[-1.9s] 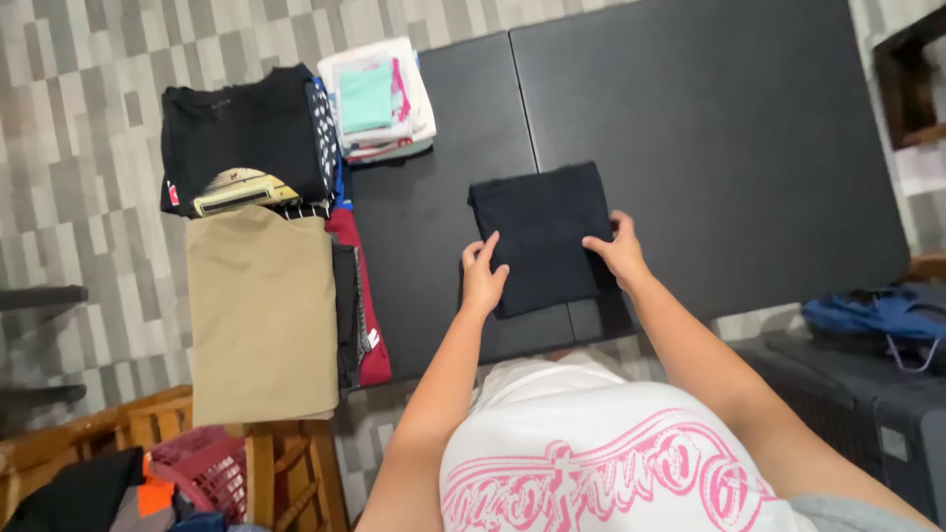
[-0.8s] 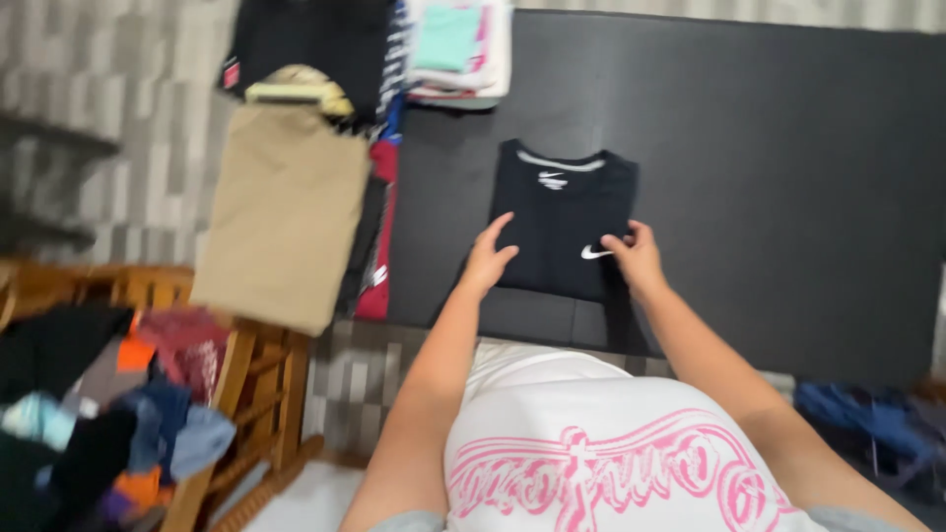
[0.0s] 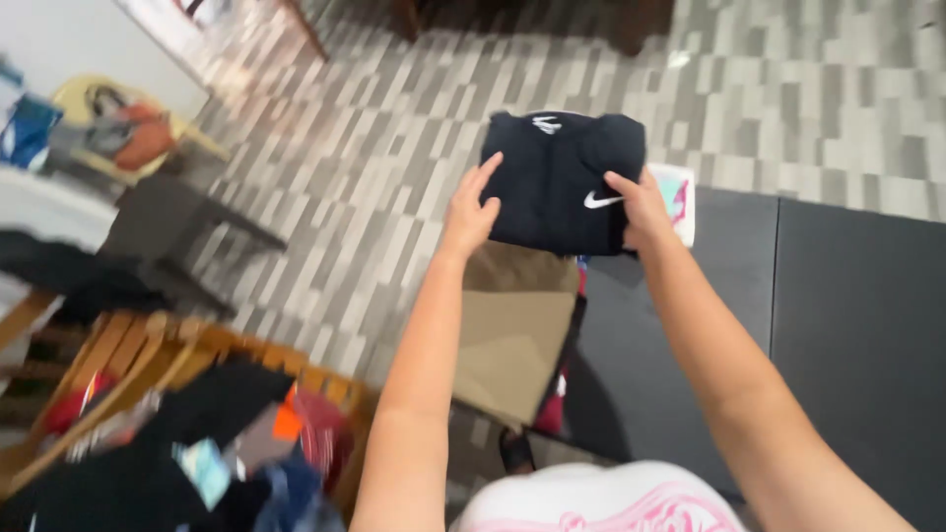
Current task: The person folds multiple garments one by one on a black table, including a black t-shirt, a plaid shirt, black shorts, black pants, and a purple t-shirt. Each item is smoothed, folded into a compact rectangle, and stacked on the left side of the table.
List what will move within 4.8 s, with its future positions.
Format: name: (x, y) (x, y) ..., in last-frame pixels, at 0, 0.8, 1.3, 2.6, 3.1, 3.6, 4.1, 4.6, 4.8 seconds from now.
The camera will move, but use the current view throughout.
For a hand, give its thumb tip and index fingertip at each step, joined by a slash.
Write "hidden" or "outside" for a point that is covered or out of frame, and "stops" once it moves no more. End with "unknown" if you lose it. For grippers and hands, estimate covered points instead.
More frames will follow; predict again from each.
navy Nike t-shirt: (562, 183) (489, 161) (568, 166) stops
black t-shirt with blue graphic: (111, 495) (111, 495) (111, 495) (360, 384) (623, 389) (850, 314) (817, 348) (776, 347) (788, 353)
left hand: (493, 206)/(497, 161) (488, 263)/(468, 232) (373, 397)/(358, 380) (304, 462)/(318, 405) (556, 361)/(574, 350) (660, 279)/(659, 246) (792, 444)/(830, 413) (797, 408)/(799, 388) (794, 348)/(785, 347)
right hand: (607, 182)/(614, 156) (525, 202)/(530, 171) (370, 308)/(358, 284) (413, 339)/(395, 300) (740, 387)/(739, 369) (906, 440)/(937, 416) (856, 443)/(888, 435) (826, 435)/(826, 436) (902, 442)/(882, 424)

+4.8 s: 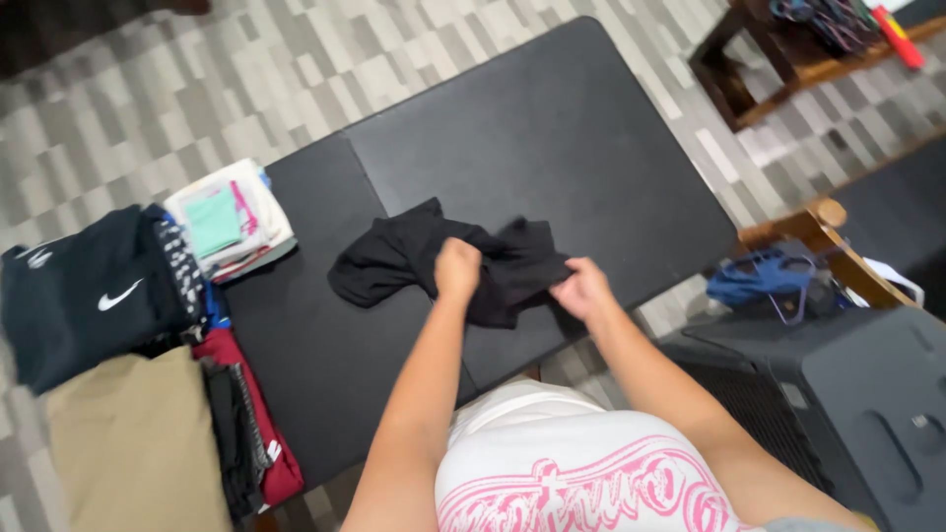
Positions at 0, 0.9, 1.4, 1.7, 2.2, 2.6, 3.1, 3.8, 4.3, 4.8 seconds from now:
black t-shirt with blue graphic: (451, 263) (439, 218) (434, 234) (460, 261) (605, 335) (558, 276) (457, 202) (466, 241) (381, 104) (428, 171)
left hand: (467, 247)/(465, 248) (255, 272)/(247, 266) (476, 273)/(478, 270) (505, 292)/(521, 276) (515, 312)/(524, 301) (360, 293)/(353, 283) (372, 285)/(331, 266) (372, 388)/(384, 380) (120, 172)/(135, 155) (326, 314)/(329, 329)
right hand: (569, 258)/(553, 255) (622, 135)/(627, 133) (482, 297)/(472, 263) (534, 308)/(518, 295) (781, 307)/(773, 283) (771, 133)/(759, 129) (592, 178)/(603, 162) (623, 257)/(628, 257) outside (601, 158)/(609, 146)

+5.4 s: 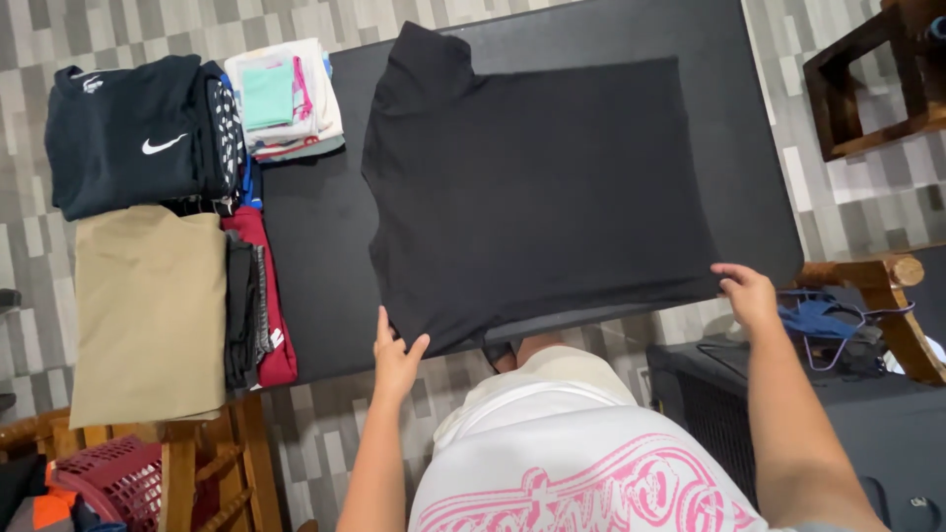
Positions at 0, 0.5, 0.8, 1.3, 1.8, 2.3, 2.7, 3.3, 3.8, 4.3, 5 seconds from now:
black t-shirt with blue graphic: (532, 192) (535, 158) (544, 163) (535, 178) (535, 189) (510, 193) (510, 193) (511, 194) (526, 194) (533, 215) (539, 192)
left hand: (429, 337)/(412, 327) (390, 223)/(376, 218) (392, 258)/(380, 258) (393, 305)/(385, 301) (407, 308)/(383, 294) (439, 305)/(412, 275) (413, 267)/(391, 238) (406, 298)/(409, 272) (492, 295)/(480, 258) (465, 270)/(454, 252) (449, 288)/(425, 261)
right hand: (723, 280)/(713, 265) (693, 188)/(695, 190) (704, 207)/(710, 205) (704, 220)/(711, 228) (677, 231)/(707, 212) (581, 249)/(598, 206) (522, 243)/(524, 216) (489, 271)/(477, 268) (637, 230)/(661, 198) (656, 214)/(657, 201) (697, 237)/(711, 235)

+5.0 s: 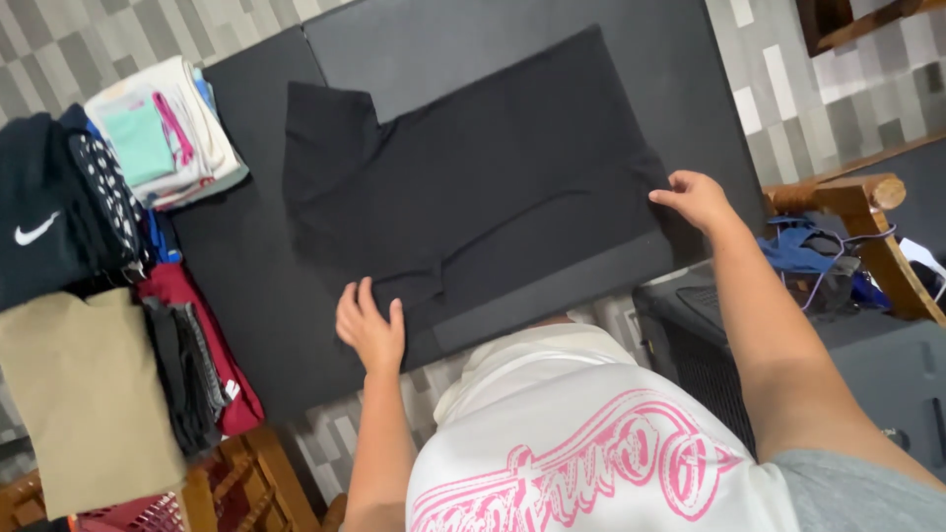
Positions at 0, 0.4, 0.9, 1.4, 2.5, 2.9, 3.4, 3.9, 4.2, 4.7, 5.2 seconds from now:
black t-shirt with blue graphic: (473, 185) (474, 178) (474, 178) (442, 66) (467, 146) (467, 158) (434, 186) (434, 186) (439, 183) (460, 174) (476, 209)
left hand: (397, 303)/(366, 281) (384, 322)/(345, 303) (356, 321)/(338, 318) (185, 144)/(169, 134) (345, 296)/(333, 292) (345, 304)/(326, 303) (389, 301)/(348, 280) (350, 241)/(312, 218) (341, 259)/(339, 248) (375, 272)/(347, 255) (315, 174)/(270, 163)
right hand: (655, 198)/(671, 192) (673, 193)/(688, 194) (665, 189)/(670, 194) outside (659, 161)/(673, 168) (662, 168)/(684, 167) (566, 216)/(573, 175) (417, 236)/(417, 211) (419, 229)/(417, 220) (480, 233)/(467, 198) (570, 107)/(566, 68)

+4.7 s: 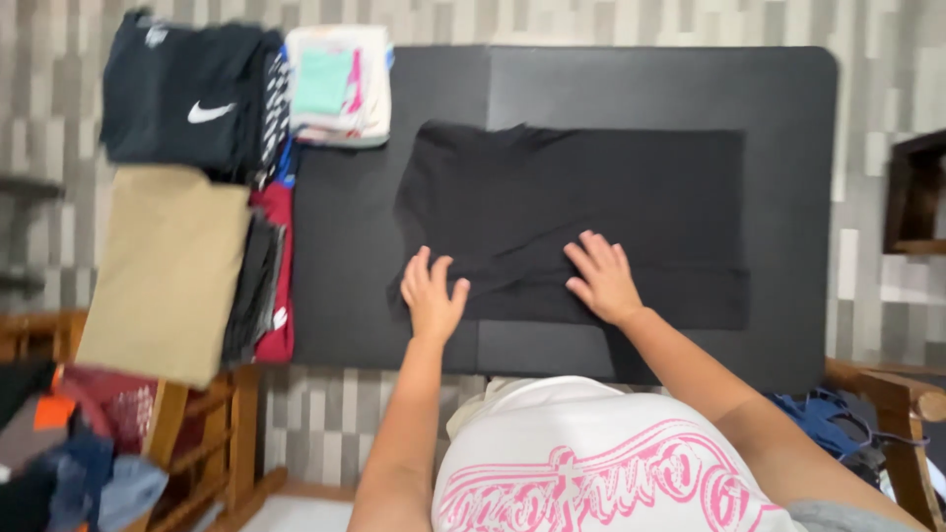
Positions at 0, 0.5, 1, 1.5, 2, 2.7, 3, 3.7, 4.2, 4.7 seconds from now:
black t-shirt with blue graphic: (573, 225) (570, 260) (562, 266) (570, 257) (577, 254) (569, 250) (580, 259) (567, 260) (515, 247) (495, 261)
left hand: (465, 282)/(447, 258) (439, 176)/(405, 153) (412, 154)/(404, 165) (420, 185)/(420, 184) (427, 254)/(417, 250) (426, 247)/(420, 239) (451, 247)/(430, 229) (551, 278)/(533, 236) (561, 270)/(550, 232) (526, 297)/(520, 260)
right hand: (571, 284)/(571, 248) (690, 203)/(698, 169) (693, 181)/(699, 175) (740, 193)/(739, 185) (749, 245)/(746, 238) (502, 241)/(495, 225) (535, 269)/(530, 241) (697, 243)/(719, 234) (609, 256)/(624, 228) (582, 271)/(592, 248)

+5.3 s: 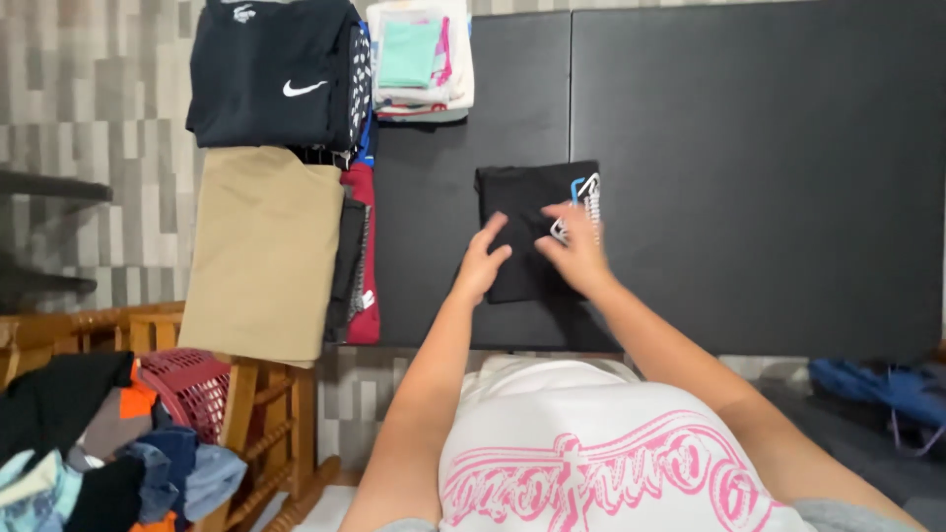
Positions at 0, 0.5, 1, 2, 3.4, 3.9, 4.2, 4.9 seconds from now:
black t-shirt with blue graphic: (538, 232) (540, 223) (482, 231) (271, 89) (51, 226) stops
blue and yellow plaid shirt: (33, 485) (33, 485) (33, 485) (33, 485) (33, 485) (33, 485) outside (204, 474)
left hand: (510, 249)/(505, 214) (515, 230)/(508, 208) (422, 216)/(446, 214) (248, 115)/(232, 63) (238, 363)/(237, 349) (279, 398)/(277, 389) (281, 409)/(280, 400) (321, 362)/(333, 338)
right hand: (542, 242)/(549, 210) (575, 221)/(584, 194) (517, 292)/(503, 262) (390, 87)/(397, 55) (267, 310)/(261, 312) (221, 378)/(203, 364) (189, 382)/(150, 388) (388, 347)/(390, 346)

